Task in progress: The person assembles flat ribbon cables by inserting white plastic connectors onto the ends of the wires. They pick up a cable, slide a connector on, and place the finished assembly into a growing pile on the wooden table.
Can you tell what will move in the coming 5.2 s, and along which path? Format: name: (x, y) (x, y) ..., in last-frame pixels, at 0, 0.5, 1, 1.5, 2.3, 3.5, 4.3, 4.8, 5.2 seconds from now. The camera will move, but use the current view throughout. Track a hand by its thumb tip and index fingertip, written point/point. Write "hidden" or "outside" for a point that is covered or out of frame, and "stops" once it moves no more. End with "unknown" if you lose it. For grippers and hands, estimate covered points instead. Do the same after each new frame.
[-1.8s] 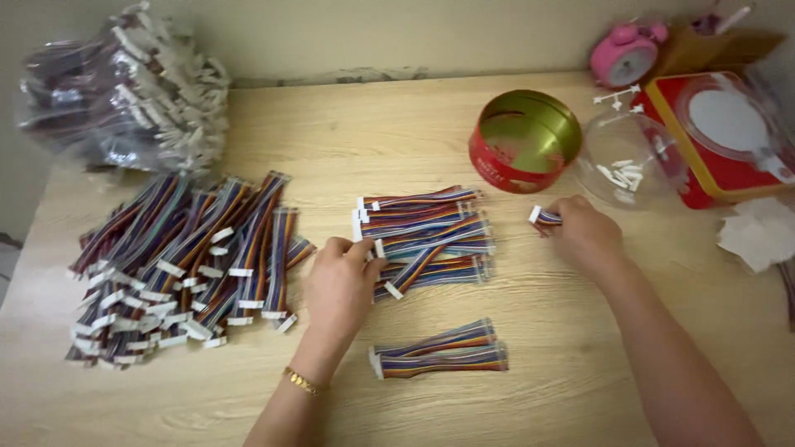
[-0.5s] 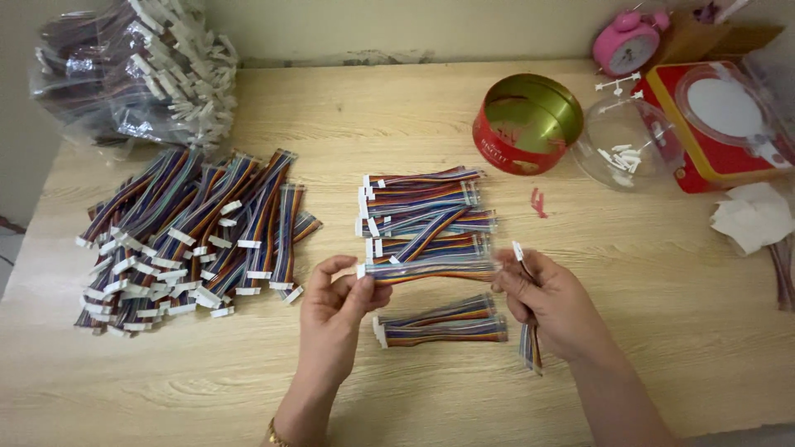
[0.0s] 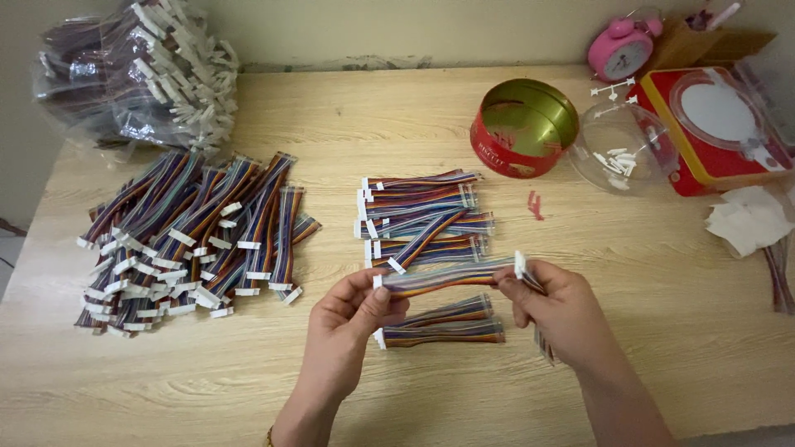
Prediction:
rainbow ribbon cable with wide white connector: (534, 307) (550, 311) (529, 319) (494, 306) (459, 315) (454, 348) stops
rainbow ribbon cable with white connector: (445, 277) (459, 269) (451, 277) (480, 287) (477, 297) (509, 307) (500, 294) stops
small pink plastic strip: hidden hidden (493, 289) (452, 299) (424, 305) hidden hidden hidden hidden
left hand: (383, 290)/(388, 272) (382, 275)/(386, 270) (395, 288)/(401, 277) (411, 296)/(407, 277) (414, 301)/(420, 287) (424, 320)/(420, 288) (420, 313)/(395, 289) (425, 314)/(393, 289) (428, 320)/(396, 296)
right hand: (505, 283)/(497, 281) (527, 293)/(516, 278) (502, 293)/(497, 262) (458, 322)/(454, 282) (450, 329)/(419, 284) (447, 341)/(430, 302) (445, 337)/(423, 304) (443, 326)/(424, 301) (442, 328)/(425, 307)

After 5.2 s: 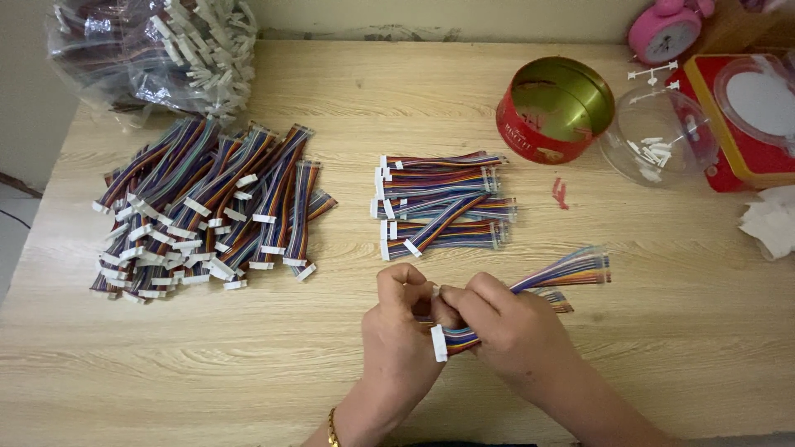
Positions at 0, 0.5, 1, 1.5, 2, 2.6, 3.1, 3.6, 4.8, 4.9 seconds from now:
rainbow ribbon cable with wide white connector: (472, 338) (478, 334) (492, 311) (525, 297) (512, 321) (595, 201) (568, 172) (589, 215) (504, 288) (501, 295)
rainbow ribbon cable with white connector: (524, 284) (519, 289) (502, 271) (493, 266) (473, 304) (453, 308) (453, 308) (453, 308) hidden hidden
rainbow ribbon cable with white connector: (445, 219) (445, 219) (445, 219) (445, 219) (445, 219) (445, 219) (447, 216) (441, 219) (489, 256) (488, 257)
left hand: (451, 308)/(420, 282) (441, 298)/(417, 282) (430, 288)/(426, 265) (428, 293)/(434, 278) (426, 324)/(432, 310) (430, 255)/(415, 230) (423, 254)/(406, 227) (426, 258)/(414, 241) (417, 269)/(422, 249) (419, 270)/(423, 253)
right hand: (465, 318)/(449, 295) (459, 327)/(444, 285) (463, 328)/(456, 260) (458, 307)/(481, 303) (455, 331)/(471, 325) (583, 204)/(592, 200) (549, 177)/(563, 185) (558, 188)/(561, 196) (474, 298)/(471, 257) (475, 306)/(467, 257)

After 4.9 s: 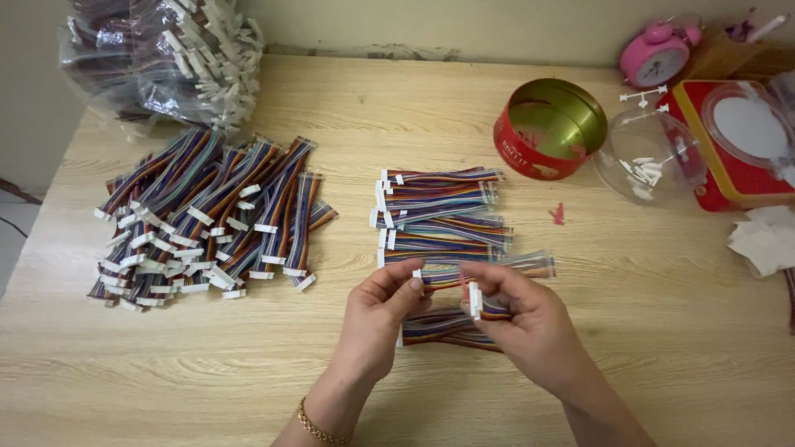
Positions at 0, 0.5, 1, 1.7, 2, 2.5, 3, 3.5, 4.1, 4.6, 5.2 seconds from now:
rainbow ribbon cable with wide white connector: (497, 308) (488, 317) (476, 317) (475, 340) (468, 342) (456, 333) (461, 324) (483, 303) (523, 302) (518, 310) (515, 317)
rainbow ribbon cable with white connector: (484, 271) (479, 271) (495, 285) (532, 304) (530, 306) (507, 293) (505, 292) (498, 276) (499, 273) (490, 288) (483, 300)
left hand: (417, 282)/(421, 266) (422, 285)/(427, 269) (429, 292)/(432, 274) (443, 310)/(432, 271) (442, 308)/(430, 282) (447, 314)/(422, 283) (432, 293)/(417, 275) (420, 289)/(417, 269) (431, 303)/(436, 287) (440, 318)/(444, 302) (432, 318)/(441, 303)
right hand: (471, 318)/(463, 270) (462, 330)/(455, 281) (456, 325)/(445, 280) (478, 335)/(451, 294) (473, 330)/(450, 294) (454, 316)/(435, 287) (461, 315)/(438, 283) (450, 332)/(456, 270) (455, 311)/(477, 312) (462, 320)/(478, 320) (459, 327)/(471, 324)

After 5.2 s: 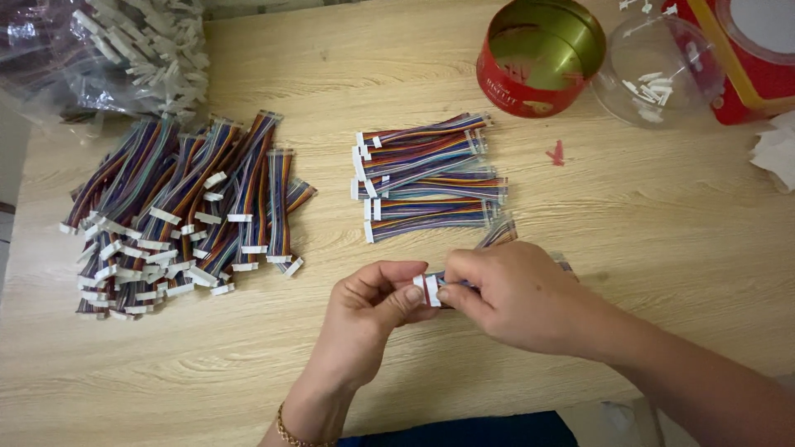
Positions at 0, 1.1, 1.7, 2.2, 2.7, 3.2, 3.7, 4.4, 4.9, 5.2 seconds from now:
rainbow ribbon cable with wide white connector: (503, 278) (572, 148) (602, 186) (572, 240) (514, 266) (519, 269) (504, 268) (440, 299) (439, 298) (446, 291)
rainbow ribbon cable with white connector: (472, 258) (438, 273) (438, 273) (438, 273) hidden hidden hidden hidden hidden hidden
rainbow ribbon cable with white connector: (429, 170) (429, 170) (425, 164) (418, 162) (424, 175) (445, 208) (450, 216) (507, 246) (493, 248) (491, 243)
small pink plastic strip: hidden hidden (556, 153) (549, 156) (477, 235) (481, 238) (471, 232) (410, 260) hidden hidden
left hand: (415, 287)/(424, 269) (383, 226)/(372, 209) (382, 197)/(369, 180) (367, 194)/(355, 177) (366, 204)/(369, 198) (387, 233)/(391, 218) (387, 238)/(390, 225) (410, 266)/(412, 238) (428, 273)/(396, 231) (415, 258)/(385, 228)
right hand: (442, 296)/(456, 290) (545, 155)/(571, 159) (567, 156)/(568, 164) (553, 191)/(547, 180) (482, 255)/(472, 211) (484, 259)/(484, 207) (479, 281)/(467, 219) (443, 292)/(420, 253) (430, 282)/(408, 249) (432, 280)/(409, 239)

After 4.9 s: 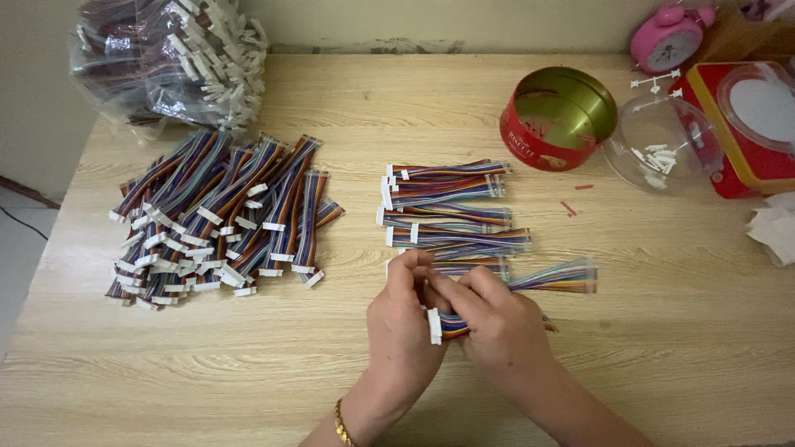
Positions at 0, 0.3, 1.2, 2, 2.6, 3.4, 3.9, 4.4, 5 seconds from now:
rainbow ribbon cable with wide white connector: (461, 324) (468, 318) (481, 303) (541, 307) (539, 309) (616, 222) (593, 199) (610, 184) (597, 207)
rainbow ribbon cable with white connector: (513, 283) (512, 278) (507, 270) (509, 276) (507, 284) (479, 306) (479, 306) (479, 306) hidden
rainbow ribbon cable with white connector: (471, 236) (471, 236) (471, 236) (471, 236) (471, 236) (471, 236) (472, 239) (475, 240) (458, 271)
left hand: (450, 301)/(427, 259) (441, 286)/(417, 254) (429, 281)/(419, 258) (448, 314)/(454, 298) (450, 312)/(457, 293) (416, 297)/(411, 276) (434, 233)/(415, 223) (439, 238)/(425, 230) (417, 277)/(412, 257)
right hand: (453, 309)/(437, 275) (454, 307)/(438, 267) (446, 329)/(456, 256) (471, 323)/(494, 320) (476, 319)/(493, 317) (600, 226)/(611, 222) (574, 204)/(584, 196) (597, 194)/(605, 199) (580, 211)/(590, 211)

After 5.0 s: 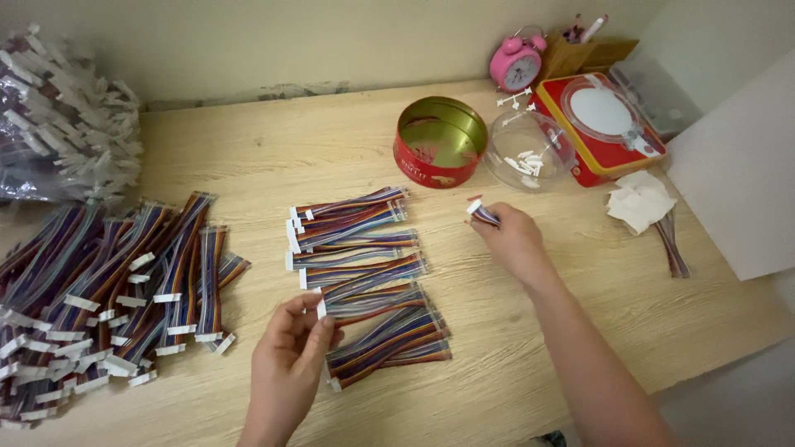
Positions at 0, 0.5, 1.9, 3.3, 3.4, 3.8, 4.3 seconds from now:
rainbow ribbon cable with wide white connector: (487, 216) (467, 210) (497, 97) (395, 325) (397, 327) (390, 341) (395, 338)
rainbow ribbon cable with white connector: (373, 302) (378, 305) (372, 305) (402, 311) (406, 312) (406, 313) (409, 295)
left hand: (325, 322)/(319, 301) (334, 325)/(331, 308) (318, 337)/(310, 309) (349, 323)/(355, 318) (344, 320)/(352, 316) (347, 322)/(357, 326) (344, 321)/(345, 306)
right hand: (473, 222)/(482, 220) (463, 220)/(474, 213) (480, 104)/(489, 94) (375, 325)/(373, 321) (381, 338)/(368, 325) (402, 348)/(347, 309) (394, 352)/(362, 310)

